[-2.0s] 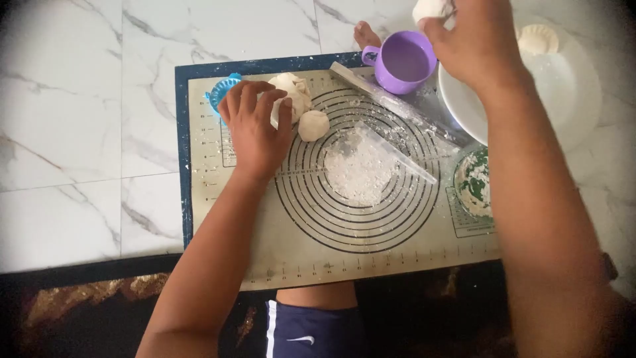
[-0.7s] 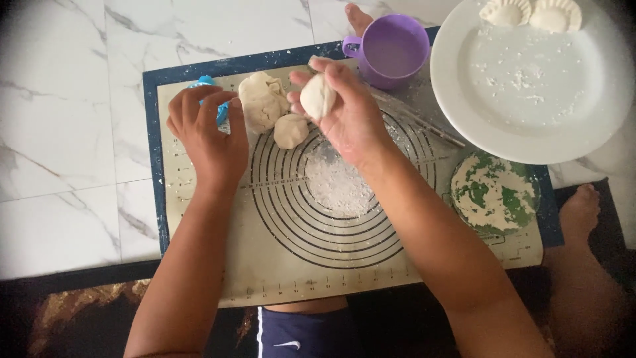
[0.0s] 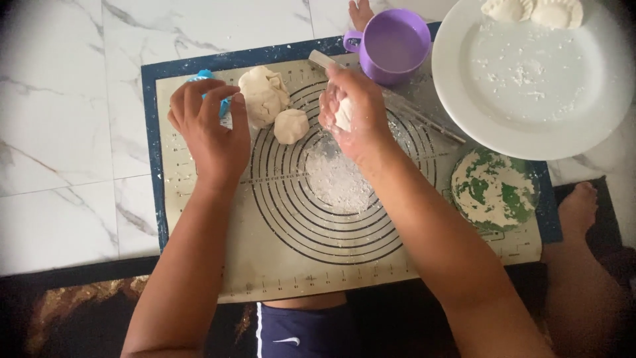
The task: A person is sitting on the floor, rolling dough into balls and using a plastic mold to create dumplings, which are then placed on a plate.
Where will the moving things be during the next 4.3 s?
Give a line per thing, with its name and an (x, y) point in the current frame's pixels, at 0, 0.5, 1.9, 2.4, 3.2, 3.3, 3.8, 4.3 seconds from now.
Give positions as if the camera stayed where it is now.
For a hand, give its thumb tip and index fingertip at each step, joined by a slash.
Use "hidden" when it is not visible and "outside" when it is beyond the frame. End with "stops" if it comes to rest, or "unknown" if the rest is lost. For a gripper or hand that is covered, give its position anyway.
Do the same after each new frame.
smooth white dough ball: (344, 113) (345, 93) (339, 97) (349, 105) (336, 92) (345, 98) (321, 106) (323, 97)
right hand: (334, 72)/(348, 96) (344, 69)/(335, 69) (351, 72)/(327, 62) (368, 48)/(346, 94) (343, 65)/(323, 56) (363, 56)/(336, 80) (359, 56)/(302, 40) (333, 76)/(308, 55)

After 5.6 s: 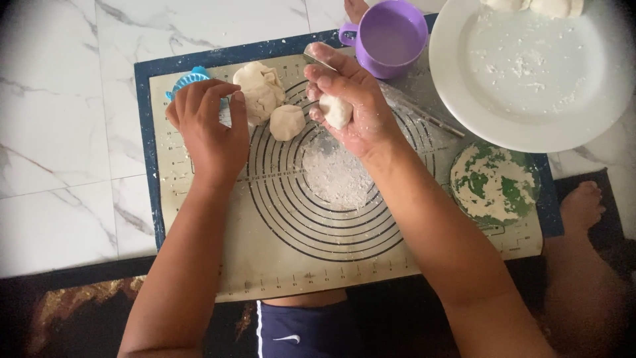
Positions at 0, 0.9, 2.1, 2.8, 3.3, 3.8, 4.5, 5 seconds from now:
smooth white dough ball: (336, 109) (311, 86) (361, 97) (353, 106) (354, 106) (341, 81) (335, 76) (363, 95)
right hand: (322, 81)/(316, 48) (327, 69)/(311, 56) (363, 47)/(358, 84) (364, 44)/(357, 95) (365, 46)/(356, 90) (342, 55)/(331, 54) (349, 48)/(336, 32) (384, 43)/(362, 77)

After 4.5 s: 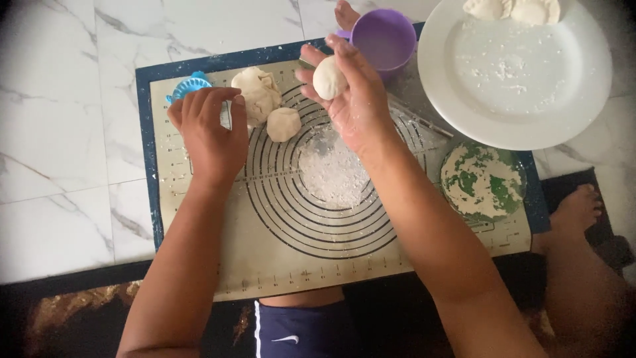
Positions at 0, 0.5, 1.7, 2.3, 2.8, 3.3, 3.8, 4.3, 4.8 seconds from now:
smooth white dough ball: (329, 78) (355, 94) (342, 89) (336, 85) (344, 97) (345, 105) (347, 92) (345, 88) (336, 84)
right hand: (341, 50)/(328, 37) (374, 46)/(354, 77) (352, 55)/(342, 65) (342, 53)/(328, 56) (354, 55)/(345, 77) (338, 57)/(344, 90) (355, 50)/(348, 73) (350, 58)/(338, 46) (363, 52)/(340, 40)

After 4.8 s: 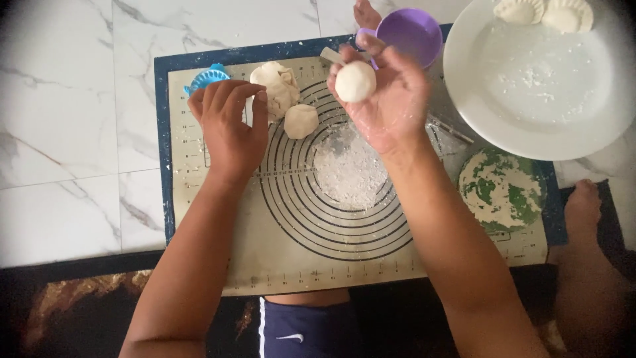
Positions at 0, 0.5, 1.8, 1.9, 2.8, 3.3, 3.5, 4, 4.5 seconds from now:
smooth white dough ball: (356, 83) (387, 104) (358, 108) (348, 103) (346, 80) (365, 96) (354, 78) (371, 81) (371, 89)
right hand: (387, 51)/(363, 38) (421, 42)/(397, 85) (364, 61)/(359, 94) (356, 62)/(346, 88) (362, 58)/(344, 49) (385, 48)/(368, 75) (363, 53)/(349, 51) (382, 57)/(357, 53) (416, 46)/(371, 66)

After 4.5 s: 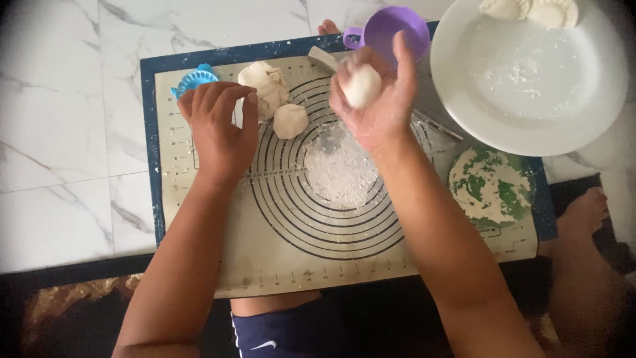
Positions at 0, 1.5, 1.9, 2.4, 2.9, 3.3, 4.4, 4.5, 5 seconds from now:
smooth white dough ball: (362, 87) (372, 65) (370, 84) (366, 100) (295, 104) (274, 114) (277, 117) (277, 117) (283, 112)
left hand: (252, 95)/(252, 94) (251, 95)/(252, 94) (253, 96)/(254, 94) (252, 96)/(254, 94) (257, 106)/(277, 80) (279, 120)/(282, 94) (286, 120)/(278, 88) (286, 121)/(278, 88) (279, 114)/(268, 76)
right hand: (405, 42)/(361, 63) (396, 38)/(374, 28) (393, 43)/(368, 65) (383, 44)/(368, 90) (282, 128)/(285, 79) (278, 129)/(270, 94) (271, 140)/(264, 92) (270, 139)/(263, 91) (274, 129)/(274, 86)

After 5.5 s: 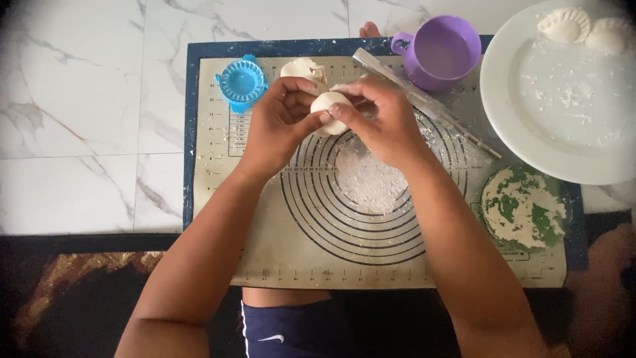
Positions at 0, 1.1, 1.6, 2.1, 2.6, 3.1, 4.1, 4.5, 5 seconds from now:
right hand: (329, 112)/(332, 94) (328, 106)/(331, 98) (331, 97)/(336, 90) (330, 103)/(335, 99) (332, 105)/(337, 104) (329, 104)/(327, 96) (331, 105)/(335, 97) (327, 108)/(334, 104) (334, 103)/(335, 101)

